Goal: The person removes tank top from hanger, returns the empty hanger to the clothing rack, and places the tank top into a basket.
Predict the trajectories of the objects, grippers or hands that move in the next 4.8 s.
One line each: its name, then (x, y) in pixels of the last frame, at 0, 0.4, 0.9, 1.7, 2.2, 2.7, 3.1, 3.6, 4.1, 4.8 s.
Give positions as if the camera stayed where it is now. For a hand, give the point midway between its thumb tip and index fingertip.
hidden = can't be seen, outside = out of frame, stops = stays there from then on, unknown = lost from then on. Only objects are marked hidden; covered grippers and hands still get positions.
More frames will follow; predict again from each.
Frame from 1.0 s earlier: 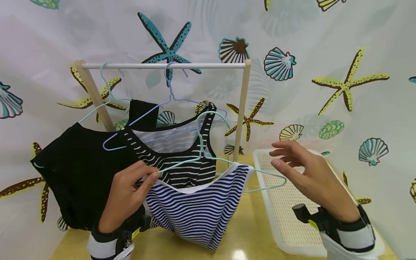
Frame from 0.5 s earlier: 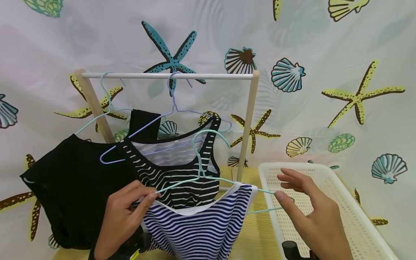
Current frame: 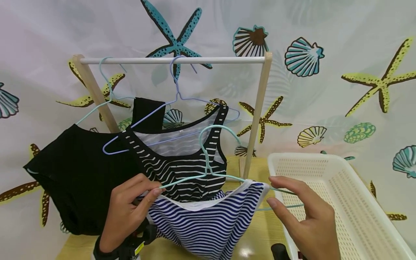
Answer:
blue and white striped garment: (207, 224) (208, 224) (203, 224) (206, 220) (211, 215) (213, 214) (216, 213) stops
mint green wire hanger: (209, 175) (210, 178) (213, 181) (201, 177) (196, 176) (192, 176) (191, 172) (190, 174) (189, 175) (182, 171)
left hand: (164, 187) (165, 189) (167, 190) (159, 188) (156, 189) (154, 190) (154, 187) (153, 187) (152, 188) (146, 187)
right hand: (269, 188) (263, 189) (263, 190) (272, 185) (280, 183) (286, 182) (292, 180) (298, 178) stops

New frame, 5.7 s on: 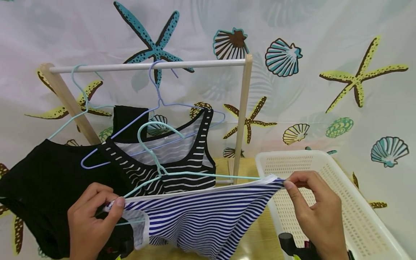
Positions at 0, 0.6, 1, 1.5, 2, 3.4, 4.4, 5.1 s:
blue and white striped garment: (200, 217) (199, 217) (202, 218) (201, 220) (193, 227) (186, 227) (180, 229) (184, 228)
mint green wire hanger: (162, 175) (160, 172) (158, 168) (171, 163) (173, 165) (175, 166) (178, 168) (183, 169)
left hand: (127, 198) (124, 196) (126, 194) (138, 191) (139, 190) (140, 190) (141, 192) (145, 193)
right hand: (284, 180) (284, 181) (285, 181) (276, 183) (263, 189) (235, 209) (217, 223) (233, 198)

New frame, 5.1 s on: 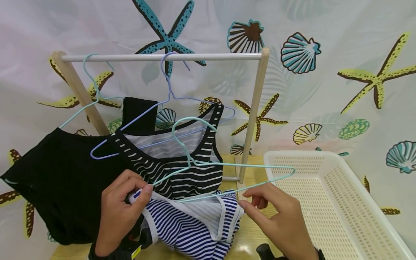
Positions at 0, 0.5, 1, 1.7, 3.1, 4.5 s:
mint green wire hanger: (192, 165) (199, 171) (202, 175) (204, 179) (203, 182) (219, 170)
left hand: (154, 187) (159, 188) (160, 190) (161, 191) (160, 194) (161, 185)
right hand: (243, 197) (262, 176) (268, 173) (262, 172) (260, 177) (283, 187)

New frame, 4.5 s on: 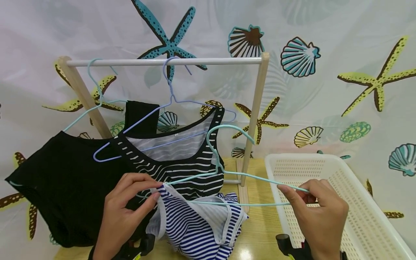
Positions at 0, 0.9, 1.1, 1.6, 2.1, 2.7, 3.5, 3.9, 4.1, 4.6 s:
blue and white striped garment: (197, 225) (198, 226) (198, 226) (198, 226) (196, 225) (199, 225) (204, 226) (208, 228) stops
mint green wire hanger: (220, 172) (233, 170) (239, 169) (259, 170) (275, 164) (272, 157) (266, 158) (262, 159) stops
left hand: (163, 187) (162, 187) (160, 186) (155, 186) (152, 182) (164, 186) (186, 193) (195, 199) (201, 202) (202, 206)
right hand: (284, 189) (298, 190) (304, 190) (322, 194) (336, 194) (330, 191) (324, 190) (321, 190) stops

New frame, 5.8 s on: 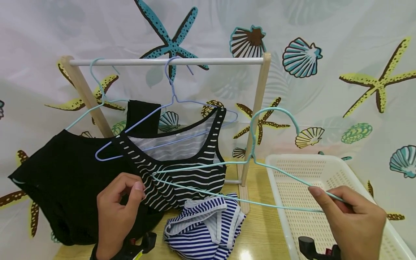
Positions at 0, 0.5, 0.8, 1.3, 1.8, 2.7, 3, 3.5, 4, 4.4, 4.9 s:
mint green wire hanger: (251, 162) (243, 169) (234, 174) (230, 174) (231, 177) (229, 172) (229, 173) (225, 174) (206, 162) (189, 154) (160, 141)
left hand: (147, 185) (149, 178) (157, 181) (163, 187) (163, 194) (165, 195) (165, 196) (161, 196) (148, 192) (137, 190) (117, 188)
right hand: (313, 191) (308, 193) (301, 194) (298, 195) (298, 194) (295, 193) (295, 194) (292, 188) (303, 173) (300, 173) (277, 177)

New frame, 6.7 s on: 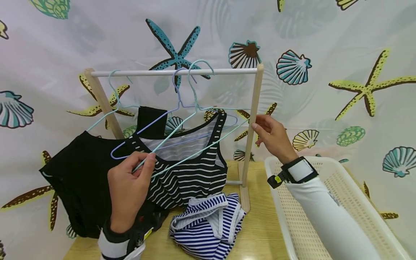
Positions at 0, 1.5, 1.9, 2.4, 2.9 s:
mint green wire hanger: (198, 110) (226, 99) (231, 104) (239, 107) (241, 108)
left hand: (158, 157) (188, 137) (195, 138) (203, 142) (202, 143)

